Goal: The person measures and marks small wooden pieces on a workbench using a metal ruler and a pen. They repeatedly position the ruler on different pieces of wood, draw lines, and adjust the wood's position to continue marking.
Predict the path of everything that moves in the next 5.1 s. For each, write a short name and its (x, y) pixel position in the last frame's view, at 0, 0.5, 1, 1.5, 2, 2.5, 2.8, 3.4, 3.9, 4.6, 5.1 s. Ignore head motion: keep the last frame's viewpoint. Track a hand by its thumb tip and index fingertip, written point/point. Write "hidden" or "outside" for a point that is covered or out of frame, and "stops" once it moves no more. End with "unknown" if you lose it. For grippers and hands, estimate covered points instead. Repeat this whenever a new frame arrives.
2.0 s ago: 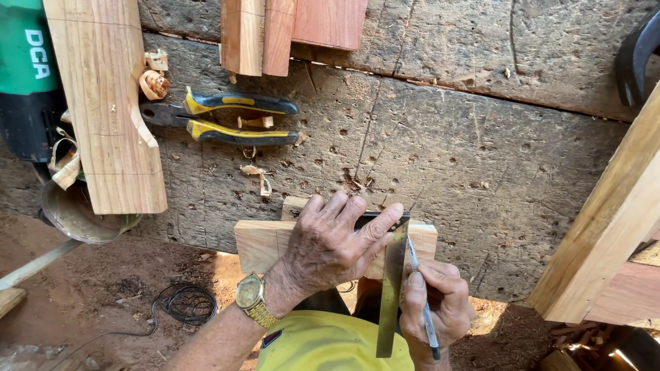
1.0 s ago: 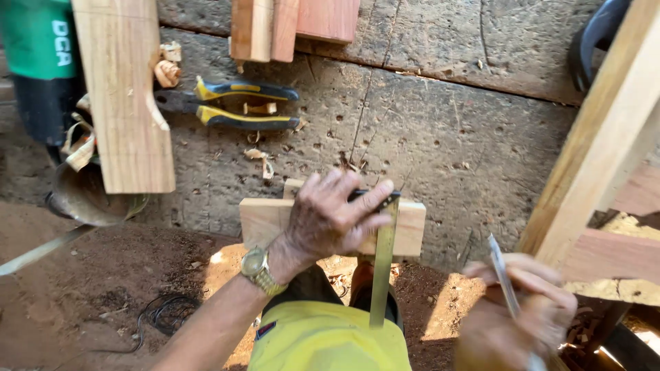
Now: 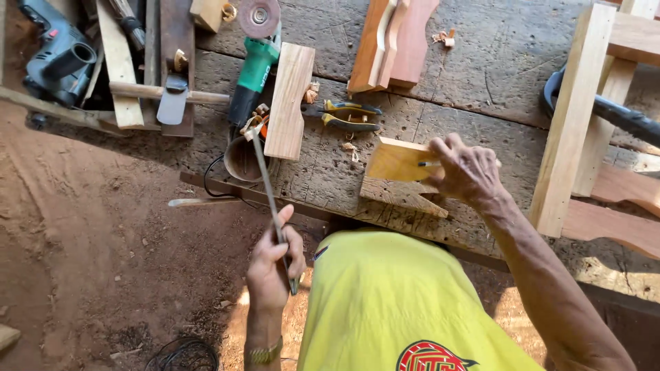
metal try square ruler with black handle: (271, 201) (377, 146) (384, 138) (383, 142) (385, 142) (385, 143) (384, 143) (379, 144) (378, 144) (379, 146) (426, 111)
silver pen: (433, 164) (438, 160) (497, 176) (468, 176) (456, 165) (455, 163) (454, 162) (440, 172) (438, 171) (441, 172) (418, 222)
pale wooden piece with curved notch: (428, 163) (453, 160) (459, 153) (450, 153) (452, 152) (451, 152) (451, 152) (445, 153) (444, 152) (445, 154) (445, 158)
left hand: (283, 242)/(294, 210) (386, 152)/(379, 139) (402, 145)/(394, 134) (398, 149)/(391, 138) (397, 149)/(392, 139) (396, 149)/(392, 139) (396, 150)/(392, 139) (393, 152)/(389, 140) (392, 151)/(390, 140) (393, 152)/(390, 142) (413, 112)/(430, 117)
right hand: (431, 173)/(437, 149) (443, 166)/(442, 155) (484, 162)/(489, 165) (454, 156)/(447, 153) (436, 151)/(441, 146) (437, 153)/(442, 143) (436, 152)/(442, 144) (422, 154)/(428, 159) (420, 155)/(426, 159) (427, 155)/(430, 160) (401, 209)/(400, 177)

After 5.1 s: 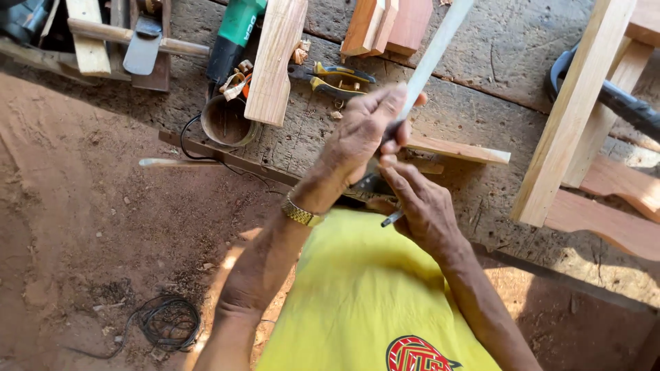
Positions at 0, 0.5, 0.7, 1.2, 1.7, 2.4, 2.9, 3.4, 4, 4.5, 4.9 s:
metal try square ruler with black handle: (415, 91) (420, 147) (430, 119) (413, 113) (405, 108) (405, 110) (402, 112) (406, 115) (405, 111) (403, 113) (408, 118)
silver pen: (394, 216) (392, 213) (346, 204) (385, 184) (384, 177) (383, 177) (353, 178) (369, 166) (380, 163) (375, 182) (362, 152)
left hand: (398, 91)/(418, 98) (410, 213)/(405, 206) (334, 177)/(353, 185) (406, 158)/(405, 165) (405, 151)/(404, 158) (406, 151)/(404, 158) (368, 163)/(383, 171) (370, 154)/(383, 154) (386, 153)/(390, 149) (381, 170)/(384, 168) (373, 158)/(378, 139)
right hand: (377, 200)/(379, 165) (388, 208)/(394, 185) (409, 186)/(416, 169) (409, 173)/(411, 137) (404, 169)/(397, 141) (402, 166)/(396, 140) (412, 165)/(395, 144) (417, 165)/(396, 147) (413, 168)/(392, 149) (413, 169)/(392, 151) (422, 166)/(413, 148)

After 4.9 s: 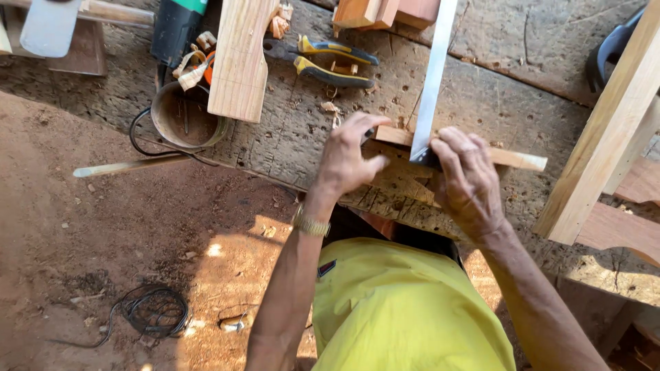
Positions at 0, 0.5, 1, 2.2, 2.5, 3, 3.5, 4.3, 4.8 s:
metal try square ruler with black handle: (429, 95) (551, 150) (369, 186) (374, 179) (374, 180) (372, 185) (372, 184) (519, 232) (521, 178)
silver pen: (366, 136) (323, 154) (327, 209) (333, 207) (335, 206) (349, 172) (358, 178) (261, 111) (204, 71)
pale wooden piece with curved notch: (460, 149) (412, 181) (413, 175) (420, 169) (421, 168) (423, 171) (422, 170) (426, 39) outside
pale grained wooden piece with curved notch: (241, 43) (241, 43) (241, 43) (241, 43) (241, 43) (241, 43) (241, 43) (241, 43) (239, 28)
left hand: (380, 144)/(387, 120) (362, 156)/(355, 155) (351, 192)/(340, 203) (363, 194)/(357, 211) (365, 192)/(358, 211) (339, 173)/(355, 152) (363, 171)/(371, 163) (373, 95)/(345, 67) (278, 51)/(222, 39)
right hand: (441, 157)/(432, 135) (639, 184)/(611, 193) (395, 167)/(396, 154) (391, 166)/(391, 145) (382, 172)/(390, 145) (377, 175)/(391, 145) (376, 174)/(390, 144) (568, 246)/(557, 248) (560, 217)/(545, 211)

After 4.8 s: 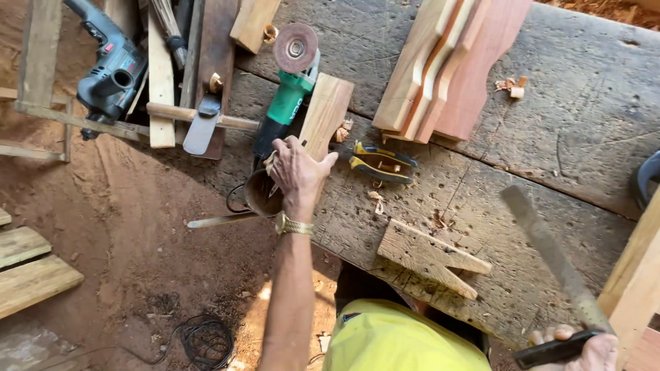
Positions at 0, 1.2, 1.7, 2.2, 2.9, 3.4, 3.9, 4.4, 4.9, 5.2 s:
metal try square ruler with black handle: (567, 280) (631, 361) (525, 278) (414, 254) (346, 227) (427, 216) (436, 218) stops
silver pen: (289, 165) (405, 176) (371, 237) (382, 323) (498, 368) outside (522, 294) (520, 289) stops
pale grained wooden piece with curved notch: (318, 134) (448, 221) (449, 252) (449, 252) (449, 252) (449, 238) (464, 241) stops
left hand: (342, 152)/(304, 144) (444, 243)/(437, 202) (391, 240)/(397, 240) (391, 332)/(415, 303) (357, 221)/(373, 198) (463, 239)/(468, 226) (468, 238)/(475, 227) stops
right hand: (611, 332)/(596, 321) outside (495, 337)/(495, 311) (373, 298)/(373, 296) (418, 358)/(400, 343) outside/(548, 363) (516, 267)/(522, 269) (500, 260)/(510, 267) stops

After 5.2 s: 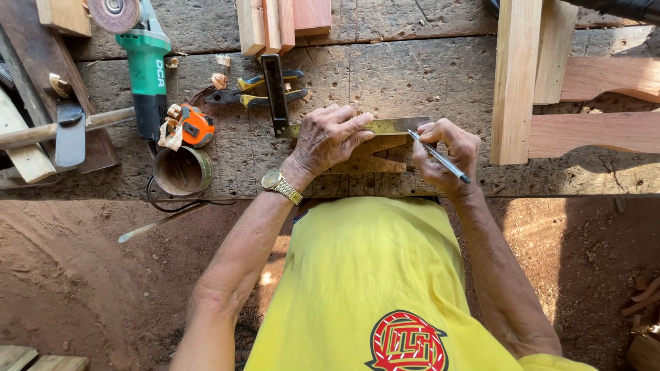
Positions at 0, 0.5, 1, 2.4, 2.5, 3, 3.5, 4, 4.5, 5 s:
metal try square ruler with black handle: (340, 128) (338, 126) (339, 127) (406, 108) (408, 111) (414, 105) (413, 108) (408, 98) stops
silver pen: (439, 157) (439, 155) (438, 155) (442, 165) (446, 164) (437, 154) (434, 154) (466, 185) (438, 168) (448, 181)
pale grained wooden piece with curved notch: (371, 133) (372, 132) (373, 133) (369, 133) (369, 133) (368, 135) (368, 136) (362, 135) (361, 140) (360, 141)
left hand: (373, 131)/(375, 116) (373, 129)/(374, 115) (372, 130)/(373, 115) (413, 75)/(383, 70) (427, 130)/(399, 81) (381, 157)/(413, 137) (381, 157)/(412, 137) (377, 150)/(403, 140) (373, 155)/(405, 142) (372, 155)/(402, 143)
right hand: (415, 136)/(424, 141) (413, 138)/(422, 141) (413, 138)/(422, 141) (408, 164)/(410, 158) (411, 155)/(416, 155) (410, 144)/(412, 149) (407, 144)/(411, 150) (487, 168)/(455, 155) (430, 152)/(425, 140) (434, 161)/(423, 161)

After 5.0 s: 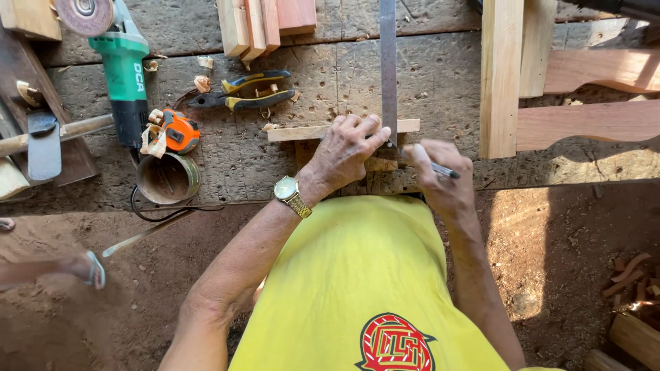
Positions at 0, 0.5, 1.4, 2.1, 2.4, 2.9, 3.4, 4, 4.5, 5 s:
metal try square ruler with black handle: (389, 88) (408, 84) (412, 185) (361, 147) (362, 147) (361, 143) (362, 142) (357, 148) (191, 194) (302, 192)
silver pen: (433, 167) (433, 146) (408, 277) (429, 189) (397, 164) (386, 169) (389, 171) (459, 172) (294, 245) (358, 233)
pale grained wooden piece with curved notch: (344, 130) (344, 130) (302, 139) (322, 139) (325, 140) (324, 141) (325, 147) (325, 161) (306, 172) (306, 172)
left hand: (357, 144)/(387, 130) (358, 147)/(352, 112) (355, 224)/(364, 205) (352, 125)/(352, 107) (349, 129)/(356, 108) (347, 131)/(355, 107) (347, 132)/(356, 107) (340, 127)/(336, 104) (211, 274)/(240, 218) (356, 256)/(328, 232)
right hand: (419, 147)/(408, 148) (414, 140)/(408, 145) (390, 240)/(405, 225) (435, 172)/(408, 186) (390, 160)/(390, 154) (377, 160)/(383, 156) (378, 161)/(384, 160) (460, 149)/(444, 166) (259, 234)/(248, 213) (332, 217)/(321, 209)

